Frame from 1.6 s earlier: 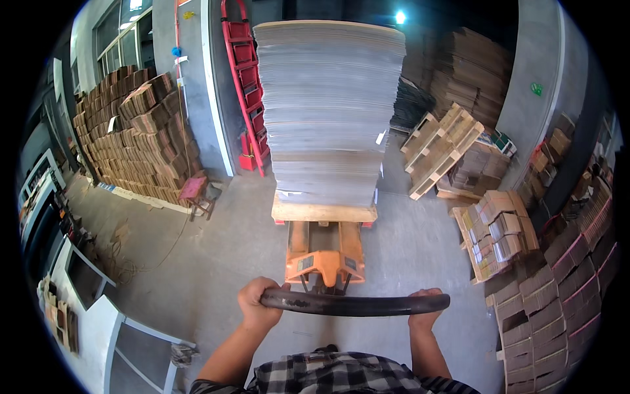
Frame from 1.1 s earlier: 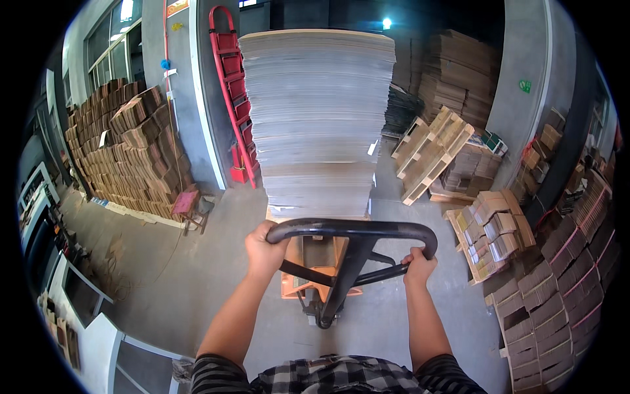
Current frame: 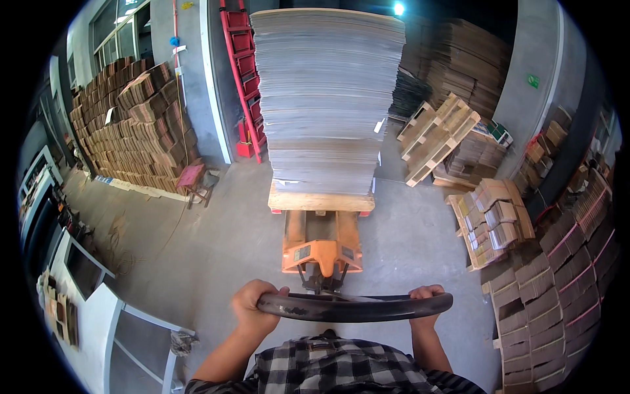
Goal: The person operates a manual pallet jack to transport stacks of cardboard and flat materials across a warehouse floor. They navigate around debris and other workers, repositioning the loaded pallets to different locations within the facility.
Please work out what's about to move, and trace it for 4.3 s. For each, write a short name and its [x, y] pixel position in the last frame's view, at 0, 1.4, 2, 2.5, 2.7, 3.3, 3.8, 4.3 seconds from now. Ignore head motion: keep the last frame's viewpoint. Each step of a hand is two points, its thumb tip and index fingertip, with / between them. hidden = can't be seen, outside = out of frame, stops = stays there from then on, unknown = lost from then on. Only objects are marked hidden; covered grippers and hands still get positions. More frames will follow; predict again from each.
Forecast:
orange pallet jack with black handle: [322, 260] [311, 328] [267, 383] outside outside outside hidden hidden
tall stack of grey cardboard sheets on a wooden pallet: [325, 110] [310, 172] [228, 233] [305, 271] [392, 313] outside hidden hidden
left hand: [284, 289]/[273, 295] [267, 288]/[261, 281] [238, 364]/[225, 360] outside outside outside unknown
right hand: [422, 288]/[427, 292] [428, 289]/[432, 293] [434, 340]/[435, 343] [434, 378]/[438, 383] outside outside unknown

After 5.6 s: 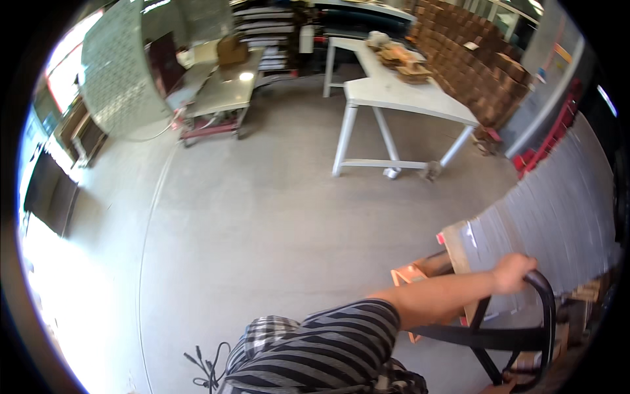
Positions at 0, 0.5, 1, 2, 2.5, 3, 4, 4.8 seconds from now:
orange pallet jack with black handle: [438, 310] [351, 313] [274, 365] [141, 384] [112, 369] [78, 342] [48, 306] hidden
tall stack of grey cardboard sheets on a wooden pallet: [546, 222] [436, 252] [438, 337] hidden hidden hidden hidden hidden
left hand: [523, 282]/[527, 273] [435, 332]/[438, 323] [277, 362]/[281, 354] [117, 300]/[115, 296] [81, 291]/[81, 287] [57, 284]/[56, 279] [43, 274]/[40, 271] unknown
right hand: [514, 375]/[509, 375] outside outside outside [112, 389]/outside [84, 367]/[86, 371] unknown

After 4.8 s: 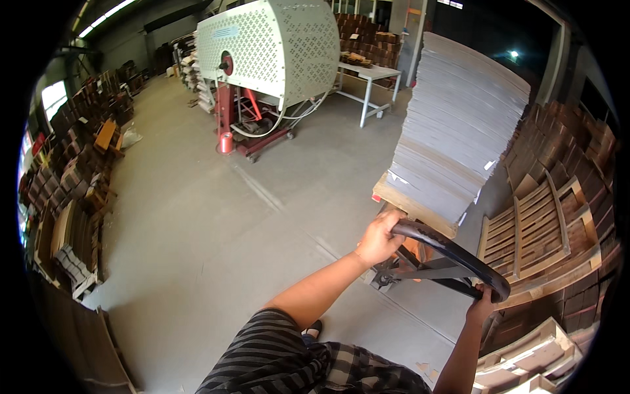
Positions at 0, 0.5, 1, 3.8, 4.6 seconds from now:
orange pallet jack with black handle: [406, 258] [342, 330] outside hidden hidden
tall stack of grey cardboard sheets on a wooden pallet: [455, 133] [414, 184] [322, 326] hidden hidden
left hand: [401, 236]/[405, 219] [355, 352]/[362, 342] outside unknown
right hand: [487, 286]/[488, 284] [480, 363]/[477, 358] outside unknown

